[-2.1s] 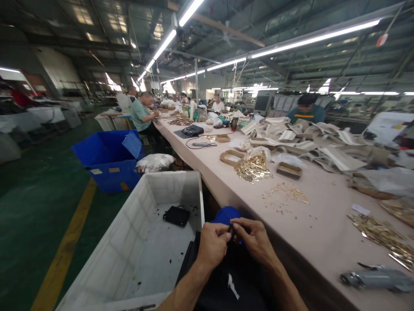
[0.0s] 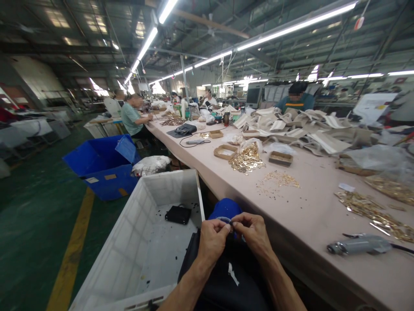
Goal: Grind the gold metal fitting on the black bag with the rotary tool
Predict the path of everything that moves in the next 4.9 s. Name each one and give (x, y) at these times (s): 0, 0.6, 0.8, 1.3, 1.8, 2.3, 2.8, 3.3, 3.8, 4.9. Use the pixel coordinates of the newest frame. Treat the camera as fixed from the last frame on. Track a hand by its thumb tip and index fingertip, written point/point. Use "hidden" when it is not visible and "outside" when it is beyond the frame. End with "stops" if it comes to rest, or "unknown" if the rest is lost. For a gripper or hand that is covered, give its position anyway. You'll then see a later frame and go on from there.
black bag: (226, 278) (226, 278) (226, 279) (225, 280) (226, 283) (225, 283) (225, 283) (226, 284) (225, 279) (211, 217)
left hand: (229, 226)/(231, 232) (231, 225)/(235, 226) (231, 225)/(234, 230) (229, 226)/(233, 234) (230, 236)/(231, 228) (231, 235)/(229, 227) (231, 236)/(228, 227) (231, 237)/(228, 228) (237, 235)/(236, 229) unknown
right hand: (233, 223)/(231, 224) (235, 225)/(232, 224) (236, 226)/(233, 225) (231, 221)/(229, 226) (235, 219)/(234, 220) (233, 235)/(230, 226) (232, 226)/(231, 224) (232, 222)/(233, 230) (236, 225)/(234, 227) (235, 201)/(236, 213)

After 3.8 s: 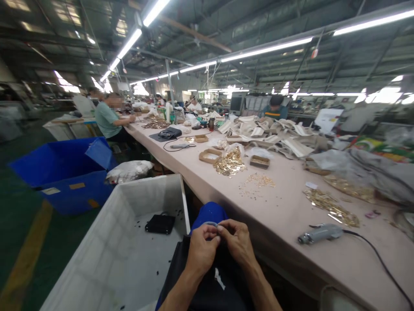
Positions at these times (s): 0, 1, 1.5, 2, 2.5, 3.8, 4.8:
black bag: (208, 283) (195, 222) (198, 222) (200, 221) (203, 221) (202, 230) (206, 229)
gold metal fitting: hidden hidden hidden (220, 168) (210, 196) (210, 204) (212, 204)
right hand: (219, 227)/(217, 229) (219, 204)/(220, 216) (226, 169)/(228, 169) (219, 168)/(220, 170) (212, 193)/(212, 192) (211, 198)/(211, 203) (212, 198)/(212, 202)

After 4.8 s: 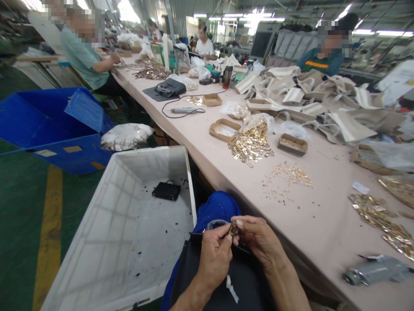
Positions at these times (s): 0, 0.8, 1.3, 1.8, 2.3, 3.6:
black bag: (226, 280) (227, 284) (227, 288) (229, 292) (232, 292) (229, 294)
gold metal fitting: (234, 229) (233, 230) (231, 232) (232, 234) (234, 234) (234, 238)
left hand: (234, 232)/(241, 239) (233, 235)/(237, 245) (233, 237)/(232, 232) (231, 241)/(233, 233) (232, 242)/(235, 230) (235, 238)/(239, 238)
right hand: (236, 223)/(231, 221) (237, 225)/(231, 221) (235, 231)/(229, 225) (236, 234)/(230, 227) (237, 229)/(230, 227) (235, 234)/(231, 232)

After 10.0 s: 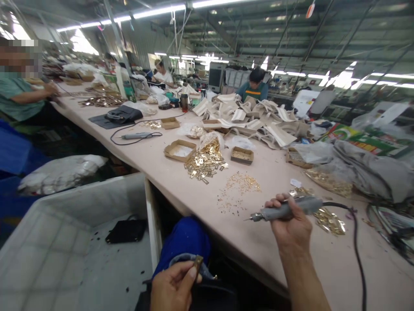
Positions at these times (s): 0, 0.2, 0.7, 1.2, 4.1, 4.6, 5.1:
gold metal fitting: hidden (213, 269) (215, 285) (212, 283) hidden hidden (202, 277)
grey corded rotary tool: (289, 209) (315, 248) (276, 290) (257, 284) (267, 226) (266, 226) (274, 232)
right hand: (288, 199)/(286, 197) (302, 230)/(299, 224) (253, 273)/(254, 260) (231, 272)/(236, 258) (264, 214)/(269, 217) (264, 214)/(269, 217) (273, 218)/(275, 221)

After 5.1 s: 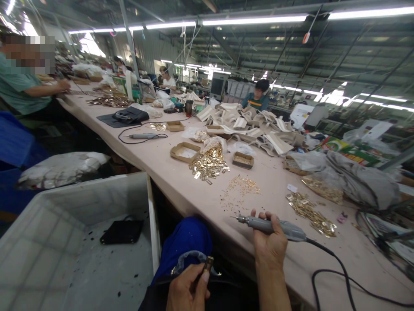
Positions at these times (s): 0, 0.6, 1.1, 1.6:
black bag: (189, 299) (205, 310) (208, 307) (211, 306)
grey corded rotary tool: (273, 227) (281, 233) (283, 236) (289, 240)
right hand: (272, 215)/(274, 218) (278, 221)/(282, 224) (281, 224)/(285, 228) (285, 227)/(292, 232)

